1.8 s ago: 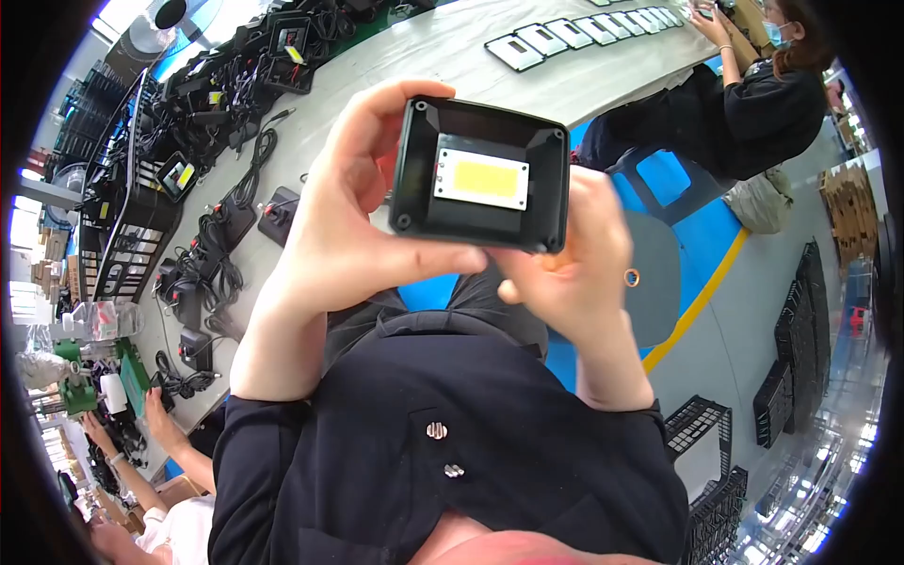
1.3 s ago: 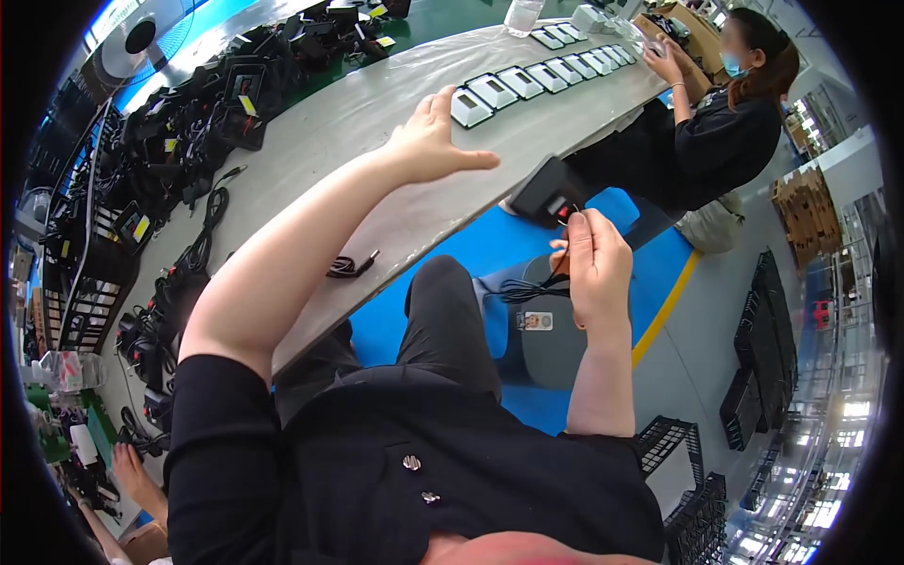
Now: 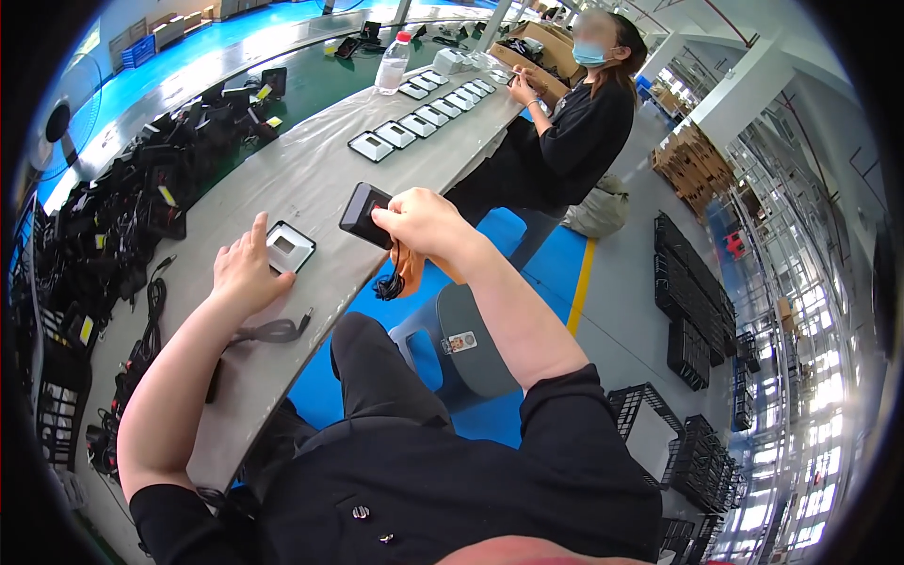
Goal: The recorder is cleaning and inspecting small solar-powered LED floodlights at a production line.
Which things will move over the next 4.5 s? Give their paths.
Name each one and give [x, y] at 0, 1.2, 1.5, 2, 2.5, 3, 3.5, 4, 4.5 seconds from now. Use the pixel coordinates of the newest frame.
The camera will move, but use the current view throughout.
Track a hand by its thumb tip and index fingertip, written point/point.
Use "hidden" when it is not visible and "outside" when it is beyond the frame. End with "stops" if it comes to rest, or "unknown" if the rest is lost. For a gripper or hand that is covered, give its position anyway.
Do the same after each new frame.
black LED floodlight with cable: [367, 215] [277, 255] [283, 248] [294, 254] [214, 298] [162, 341] [123, 398] [115, 409] [115, 409]
orange cleaning cloth: [410, 268] [350, 283] [350, 292] [385, 377] [346, 257] [259, 317] [259, 317] [259, 318] [340, 305]
left hand: [286, 276]/[260, 211] [295, 284]/[260, 239] [302, 268]/[274, 230] [300, 273]/[285, 229] [233, 308]/[205, 269] [183, 345]/[158, 311] [142, 409]/[117, 372] unknown
right hand: [380, 213]/[394, 232] [278, 238]/[303, 244] [280, 236]/[300, 236] [327, 352]/[331, 302] [259, 257]/[260, 230] [195, 385]/[179, 327] [158, 432]/[138, 385] [256, 272]/[249, 272] [347, 283]/[329, 243]

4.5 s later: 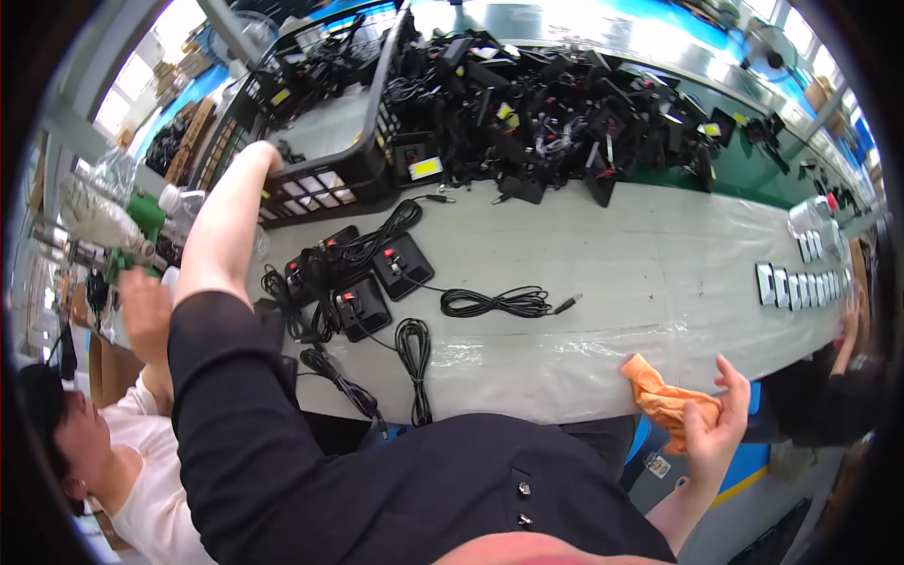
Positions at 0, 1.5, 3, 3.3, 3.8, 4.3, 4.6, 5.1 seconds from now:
black LED floodlight with cable: [285, 151] [699, 462] [709, 469] [694, 482] [744, 405] [754, 348] [777, 363] [719, 323]
orange cleaning cloth: [670, 403] [688, 497] [707, 515] [679, 530] [689, 472] [701, 416] [717, 427] [741, 395]
black-rimmed reflector cover: [766, 284] [766, 284] [766, 284] [766, 284] [766, 284] [766, 284] [751, 294] [694, 333]
left hand: [274, 194]/[261, 195] [726, 452]/[735, 460] [730, 443]/[746, 473] [729, 471]/[719, 499] [743, 422]/[730, 440] [726, 360]/[709, 357] [732, 309]/[743, 240] [675, 346]/[690, 270]
right hand: [698, 408]/[718, 369] [709, 504]/[723, 503] [756, 476]/[762, 452] [726, 481]/[713, 451] [742, 431]/[744, 414] [762, 364]/[742, 356] [781, 379]/[764, 371] [729, 329]/[738, 339]

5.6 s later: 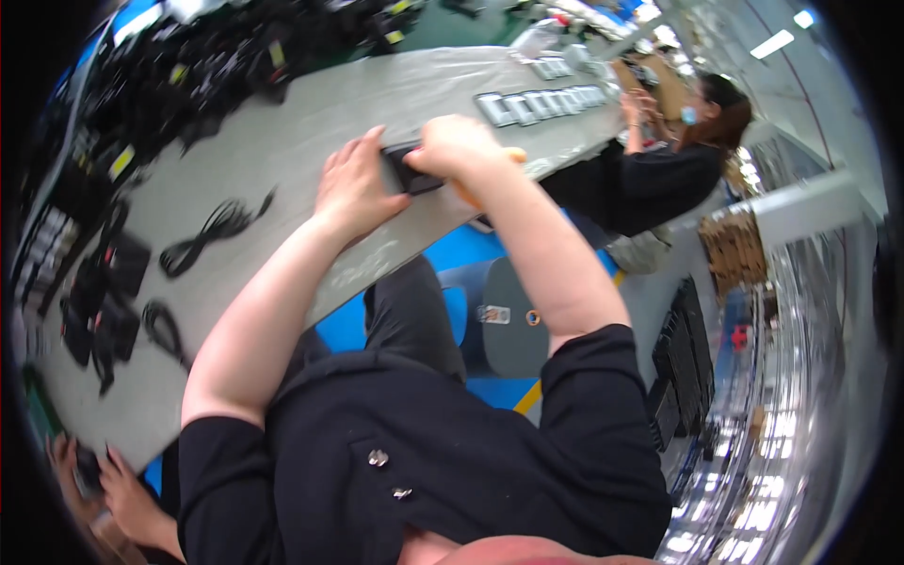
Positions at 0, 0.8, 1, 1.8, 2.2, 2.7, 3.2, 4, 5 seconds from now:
black LED floodlight with cable: [412, 167] [398, 178] [397, 182] [393, 193] [263, 171] [150, 237] [121, 264] stops
orange cleaning cloth: [477, 184] [471, 197] [466, 202] [457, 217] [477, 235] [476, 267] [522, 365] [549, 325] [355, 229]
left hand: [398, 198]/[377, 129] [384, 202]/[384, 148] [377, 207]/[380, 153] [385, 209]/[383, 160] [260, 200]/[243, 156] [147, 265]/[123, 223] [104, 307]/[76, 282] [278, 456]/[273, 451] [398, 442]/[392, 433]
right hand: [415, 159]/[434, 154] [401, 168]/[425, 175] [396, 175]/[416, 182] [378, 173]/[406, 175] [440, 172]/[441, 151] [439, 206]/[433, 185] [509, 316]/[509, 299] [519, 314]/[526, 315] [273, 230]/[262, 227]

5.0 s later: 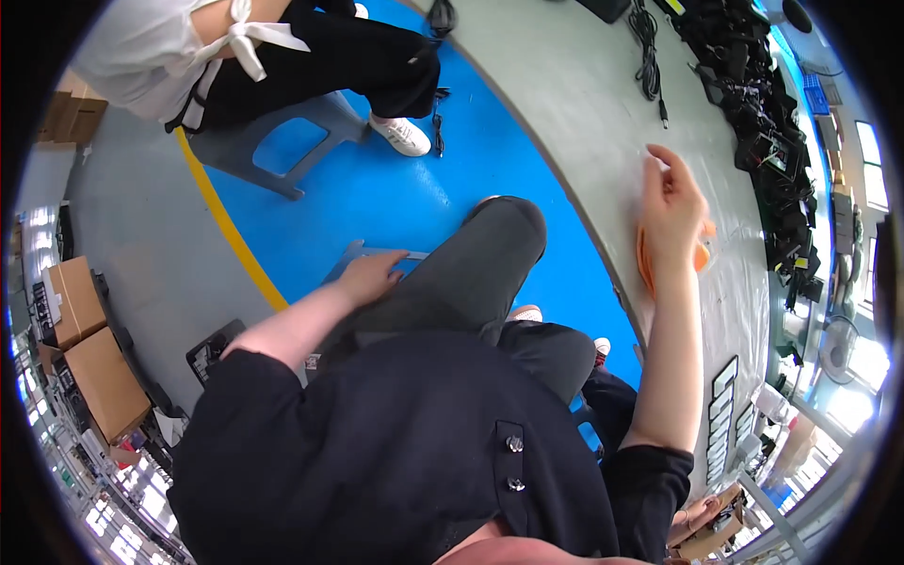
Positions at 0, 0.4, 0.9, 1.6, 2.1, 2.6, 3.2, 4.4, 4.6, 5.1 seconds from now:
black LED floodlight with cable: hidden hidden hidden hidden hidden hidden [453, 171] [439, 200] [446, 203] [481, 220]
orange cleaning cloth: [653, 254] [696, 243] [611, 184] [487, 157] [482, 158] [479, 158] [455, 223] [495, 314] [500, 317] [520, 331]
left hand: [375, 289]/[384, 282] [342, 283]/[339, 270] [198, 318]/[190, 311] [248, 320]/[242, 315] [256, 308]/[253, 307] [245, 293]/[243, 295] [236, 277]/[237, 279] [349, 283]/[345, 289] [398, 267]/[379, 263] [404, 153]/[437, 170]
right hand: [653, 169]/[653, 157] [651, 160]/[650, 153] [553, 178]/[550, 170] [467, 153]/[473, 138] [467, 151]/[472, 136] [470, 146]/[468, 141] [453, 202]/[454, 198] [472, 284]/[477, 282] [504, 303]/[511, 299] [491, 292]/[500, 283]

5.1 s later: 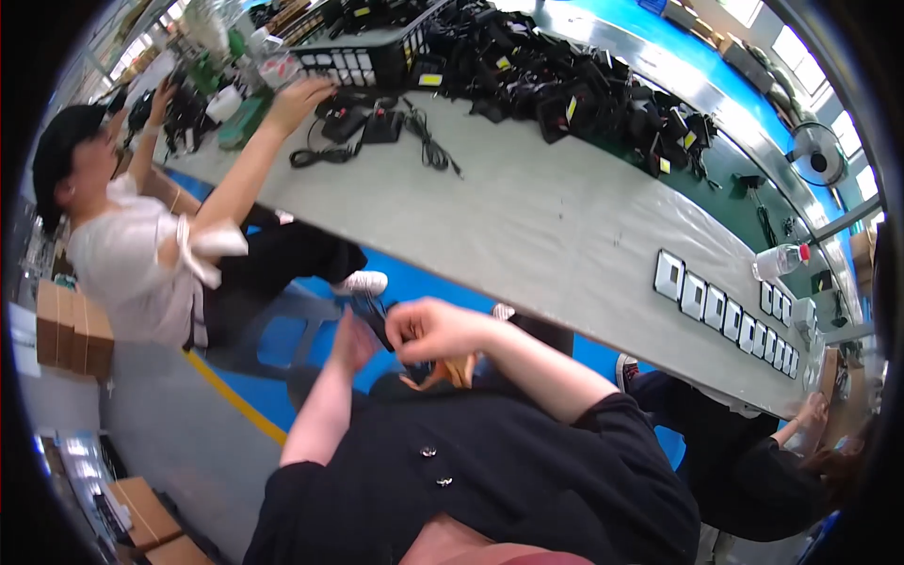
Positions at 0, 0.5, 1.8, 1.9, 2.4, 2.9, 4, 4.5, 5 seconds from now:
black LED floodlight with cable: [370, 319] [468, 362] [507, 207] [488, 209] [405, 193] [454, 208] [426, 200] [449, 199] [455, 204]
orange cleaning cloth: [444, 373] [570, 354] [578, 282] [575, 275] [559, 241] [540, 203] [500, 293] [520, 262] [474, 240]
left hand: [346, 309]/[376, 309] [401, 332]/[480, 290] [487, 221]/[504, 164] [475, 241]/[489, 164] [394, 227]/[394, 151] [443, 248]/[439, 160] [417, 196]/[413, 161] [438, 184]/[443, 165] [422, 199]/[461, 174]
right hand: [405, 358]/[407, 350] [592, 237]/[593, 236] [533, 258]/[561, 233] [511, 259]/[534, 233] [445, 233]/[447, 204] [467, 243]/[467, 211] [492, 220]/[490, 182] [503, 189]/[507, 169] [465, 220]/[472, 209]

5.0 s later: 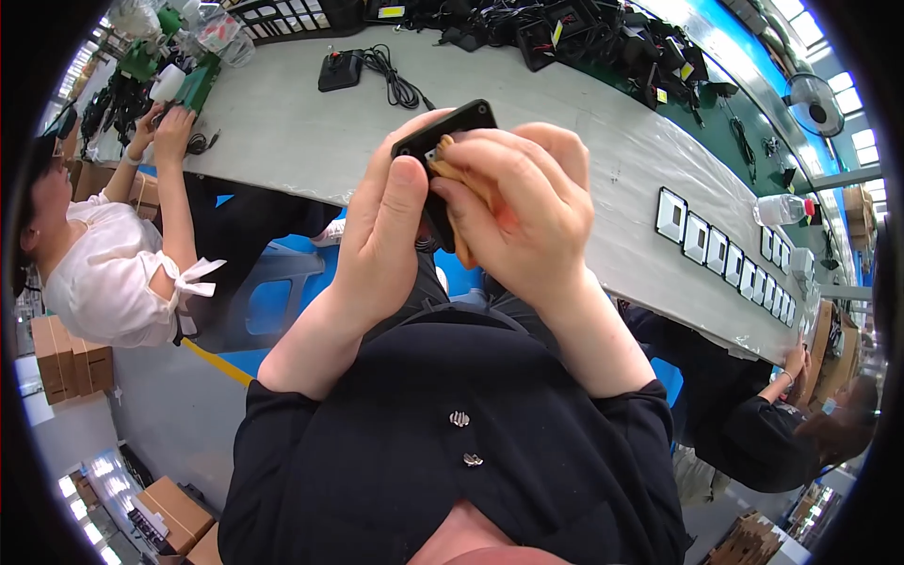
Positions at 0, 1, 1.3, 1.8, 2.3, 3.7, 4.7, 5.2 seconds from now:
black LED floodlight with cable: [442, 155] [513, 185] [629, 235] [697, 303] [666, 267] [544, 224] [574, 252] [550, 139]
orange cleaning cloth: [469, 198] [593, 292] [625, 335] [666, 373] [643, 350] [657, 274] [637, 320] [584, 228]
black-rimmed reflector cover: [671, 216] [671, 216] [671, 216] [659, 207] [546, 161] [488, 148] stops
left hand: [399, 155]/[446, 116] [469, 144]/[513, 131] [634, 178]/[644, 190] [638, 223]/[658, 165] [532, 184]/[540, 122] [535, 306]/[525, 150] [549, 331]/[564, 169] [472, 196]/[436, 94]
right hand: [455, 173]/[465, 161] [621, 273]/[621, 261] [621, 260]/[619, 228] [682, 323]/[681, 307] [650, 298]/[655, 267] [677, 250]/[693, 220] [643, 275]/[656, 214] [565, 169]/[567, 153]

